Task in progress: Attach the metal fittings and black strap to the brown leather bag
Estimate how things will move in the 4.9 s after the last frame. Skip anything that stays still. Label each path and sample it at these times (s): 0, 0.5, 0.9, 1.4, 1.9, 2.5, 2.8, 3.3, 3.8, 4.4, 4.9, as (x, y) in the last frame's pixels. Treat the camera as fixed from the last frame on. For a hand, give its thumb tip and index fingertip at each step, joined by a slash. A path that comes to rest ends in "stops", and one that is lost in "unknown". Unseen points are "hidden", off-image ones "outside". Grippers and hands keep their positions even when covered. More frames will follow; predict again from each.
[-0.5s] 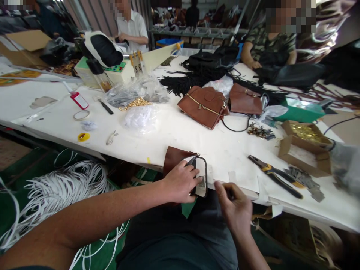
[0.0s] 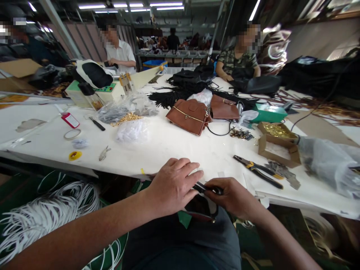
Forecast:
brown leather bag with black strap: (201, 205) (208, 209) (210, 208) (207, 209) (205, 208) (207, 201) (207, 204) (207, 204) (207, 204) (219, 225) (223, 226)
hand tool with beige wrapped handle: (213, 190) (209, 175) (202, 169) (202, 171) (200, 175) (200, 175) (201, 175) (216, 161) stops
left hand: (195, 192)/(203, 173) (196, 192)/(193, 201) (194, 188)/(195, 196) (195, 186)/(196, 194) (194, 184)/(194, 195) (195, 185)/(194, 195) (195, 186)/(194, 196) (198, 189)/(195, 197) (204, 191)/(194, 197) (214, 208)/(210, 204) (222, 211)/(224, 211)
right hand: (204, 191)/(203, 194) (214, 156)/(210, 161) (198, 161)/(198, 165) (204, 148)/(202, 154) (200, 156)/(198, 160) (197, 166)/(195, 169) (199, 167)/(198, 170) (222, 149)/(217, 154) (245, 171)/(242, 166) (276, 207)/(267, 208) (269, 204)/(262, 208)

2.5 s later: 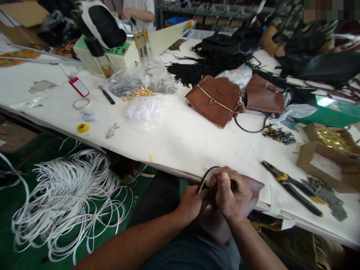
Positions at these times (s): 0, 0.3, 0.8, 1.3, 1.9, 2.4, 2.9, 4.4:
brown leather bag with black strap: (220, 214) (219, 217) (220, 219) (225, 227) (232, 249) (237, 253) (226, 242) (217, 246)
hand tool with beige wrapped handle: (217, 181) (218, 181) (247, 172) (236, 168) stops
small strip of pale tape: (287, 224) (287, 224) (287, 224) (287, 224) (293, 229) (289, 226) (291, 231) (223, 219)
left hand: (209, 191)/(204, 201) (208, 193)/(204, 202) (213, 199)/(205, 204) (227, 215)/(207, 210) (231, 231)/(223, 220) (241, 237)/(241, 233) (225, 222)/(235, 222) (235, 235)/(224, 218)
right hand: (221, 177)/(218, 179) (224, 178)/(221, 182) (279, 171)/(262, 171) (293, 200)/(285, 188) (311, 244)/(291, 235) (299, 235)/(281, 231) (305, 242)/(292, 241) (234, 228)/(236, 232)

